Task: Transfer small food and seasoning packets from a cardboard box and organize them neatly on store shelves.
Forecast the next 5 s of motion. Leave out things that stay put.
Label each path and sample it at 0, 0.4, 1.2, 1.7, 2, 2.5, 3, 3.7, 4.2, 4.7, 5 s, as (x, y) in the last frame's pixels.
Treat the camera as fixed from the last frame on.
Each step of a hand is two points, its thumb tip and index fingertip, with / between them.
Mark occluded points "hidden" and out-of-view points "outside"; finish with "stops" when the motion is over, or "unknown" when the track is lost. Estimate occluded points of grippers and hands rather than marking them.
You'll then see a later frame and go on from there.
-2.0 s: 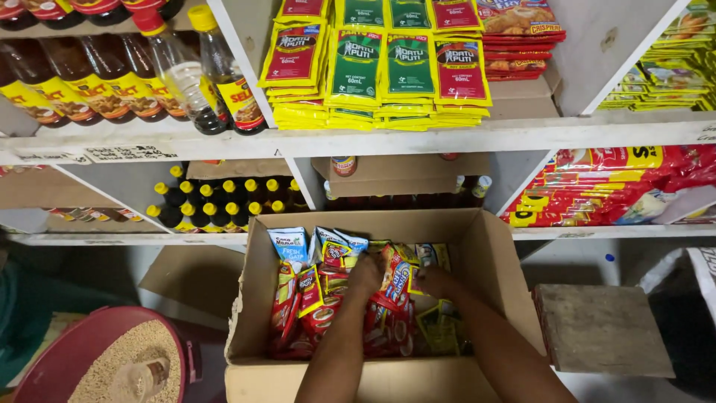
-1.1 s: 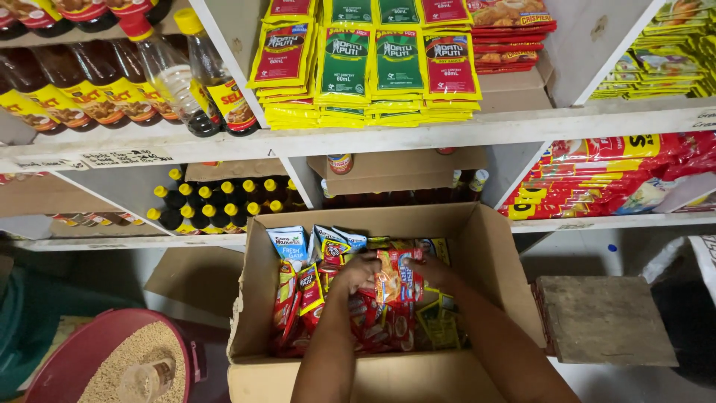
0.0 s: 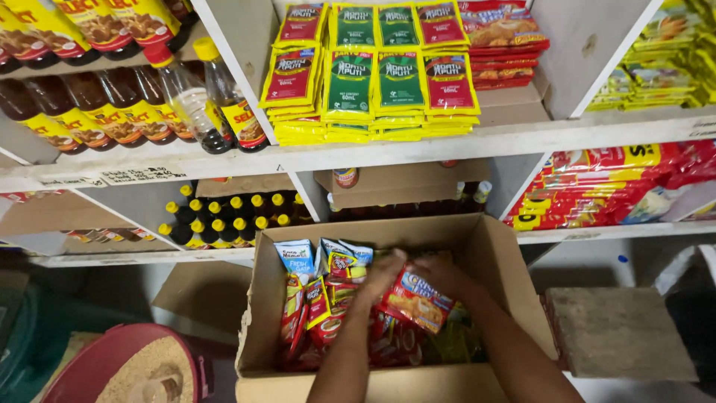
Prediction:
red Crispy Fry packets: (417, 298) (412, 261) (408, 256) (402, 242) (411, 258) (448, 228) (489, 58) (492, 21) (492, 12) (490, 1) (490, 4)
left hand: (393, 252)/(401, 256) (405, 272)/(408, 269) (394, 247)/(402, 250) (401, 266)/(402, 256) (396, 281)/(394, 271) (422, 260)/(427, 254) (455, 96)/(455, 93) (468, 37)/(464, 43) (469, 33)/(465, 32) (471, 35)/(464, 37) (467, 23)/(461, 24)
right hand: (412, 264)/(413, 267) (433, 236)/(437, 244) (432, 234)/(431, 240) (428, 234)/(431, 246) (435, 258)/(433, 257) (484, 228)/(481, 225) (535, 75)/(543, 55) (516, 37)/(515, 25) (511, 34)/(508, 24) (506, 48)/(494, 19) (505, 45)/(497, 28)

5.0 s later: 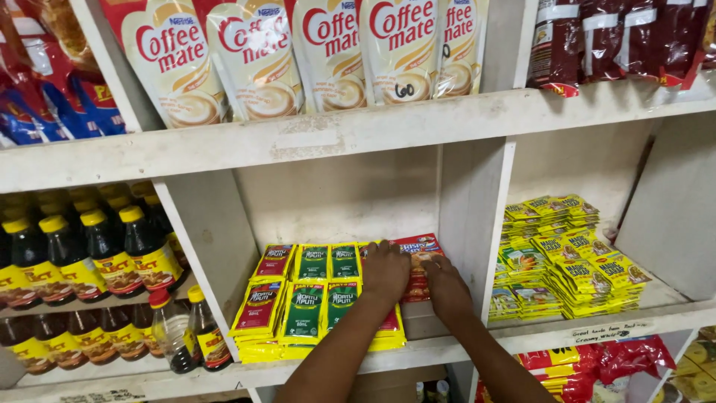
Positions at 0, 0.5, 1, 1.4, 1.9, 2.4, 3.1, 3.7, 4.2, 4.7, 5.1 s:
red Crispy Fry packets: (417, 251) (411, 278) stops
left hand: (401, 265)/(399, 265) (402, 360)/(397, 356) outside outside outside outside outside outside outside outside outside
right hand: (434, 277)/(426, 265) (408, 375)/(406, 338) outside outside outside outside outside outside outside outside outside

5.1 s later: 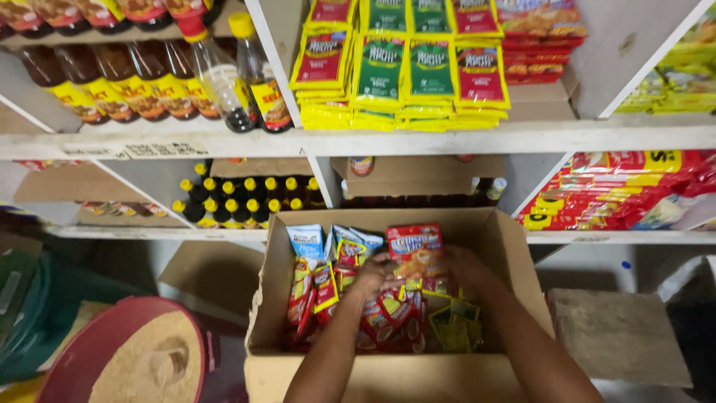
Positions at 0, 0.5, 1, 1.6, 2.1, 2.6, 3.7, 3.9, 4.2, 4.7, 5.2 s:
red Crispy Fry packets: (416, 252) (441, 243) (481, 202) (537, 23) (528, 4) outside (530, 10) stops
left hand: (397, 261)/(395, 255) (418, 263)/(414, 253) (447, 233)/(445, 211) (490, 51)/(498, 44) (488, 13)/(494, 9) (504, 23)/(501, 25) (561, 9)/outside (481, 175)/(474, 167) (408, 237)/(402, 238) (387, 275)/(385, 262) (397, 288)/(393, 276)
right hand: (431, 253)/(426, 253) (472, 254)/(472, 242) (522, 219)/(525, 208) (580, 63)/(580, 44) (559, 17)/outside (550, 21)/(554, 6) (553, 104)/(545, 85) (440, 227)/(435, 223) (388, 269)/(384, 261) (399, 284)/(402, 282) (397, 290)/(399, 287)

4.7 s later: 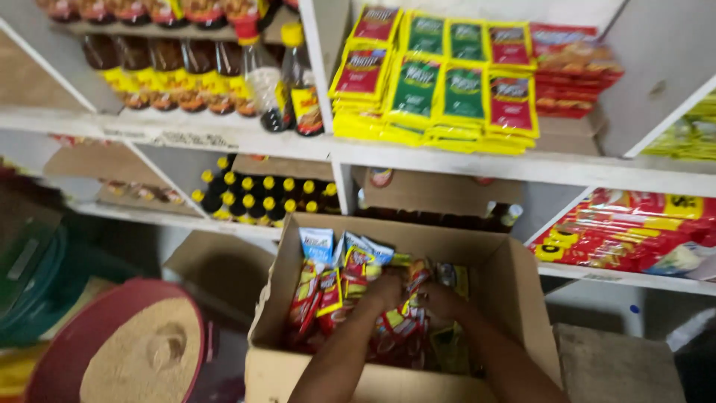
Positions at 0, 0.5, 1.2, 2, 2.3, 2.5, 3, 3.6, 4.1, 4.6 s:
red Crispy Fry packets: (416, 280) (421, 285) (423, 292) (425, 294) (429, 297) (438, 291) (433, 266) (446, 264) (421, 258) (435, 264)
left hand: (406, 295)/(405, 281) (415, 308)/(411, 296) (409, 299)/(410, 291) (417, 284)/(412, 256) (419, 304)/(422, 292) (429, 305)/(432, 294) (425, 265)/(404, 260) (437, 290)/(441, 279) (406, 239)/(415, 247) (417, 243)/(409, 245)
right hand: (416, 304)/(419, 302) (415, 311)/(417, 308) (422, 313)/(422, 313) (432, 289)/(432, 290) (430, 277)/(433, 283) (438, 268)/(442, 275) (450, 252)/(451, 262) (466, 246)/(462, 253) (438, 272)/(435, 265) (449, 260)/(443, 258)

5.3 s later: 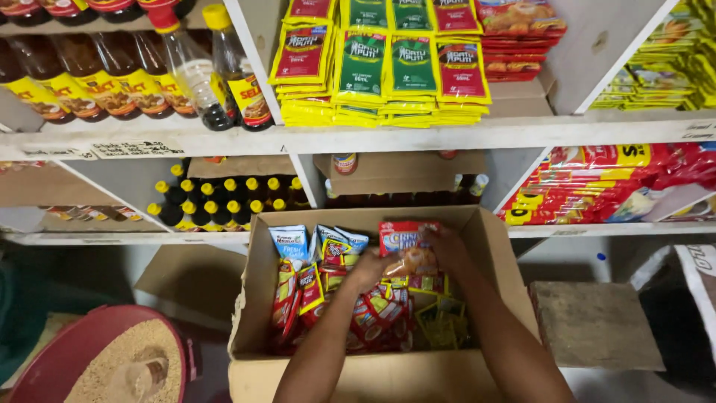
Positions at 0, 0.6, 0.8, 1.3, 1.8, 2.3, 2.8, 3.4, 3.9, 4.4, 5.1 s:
red Crispy Fry packets: (408, 247) (385, 244) (392, 237) (409, 229) (469, 146) outside outside outside outside (494, 3) (495, 15)
left hand: (402, 257)/(404, 257) (367, 230)/(373, 233) (381, 253)/(382, 249) (391, 262)/(393, 252) (440, 177)/(441, 162) (481, 20)/outside (487, 0)/(483, 2) (478, 17)/(474, 17) (487, 35)/(483, 21) (483, 30)/(486, 17) (485, 68)/(487, 8)
right hand: (422, 230)/(419, 234) (405, 254)/(402, 253) (412, 248)/(412, 247) (448, 237)/(436, 236) (505, 163)/(499, 156) (576, 8)/outside (535, 22)/(542, 0) (527, 32)/(521, 11) (509, 41)/(507, 10) (494, 60)/outside (492, 75)/outside

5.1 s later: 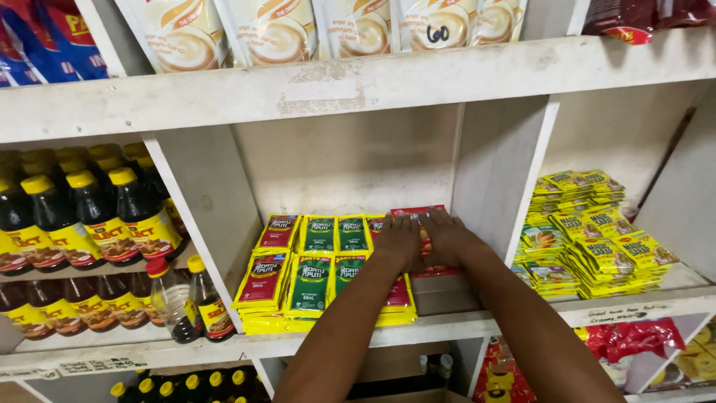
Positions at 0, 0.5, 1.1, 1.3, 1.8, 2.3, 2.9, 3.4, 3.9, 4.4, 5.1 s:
left hand: (420, 259)/(413, 218) (424, 260)/(416, 214) outside outside outside outside outside outside outside outside outside
right hand: (425, 265)/(423, 214) (427, 258)/(423, 211) outside outside outside outside outside outside outside outside outside

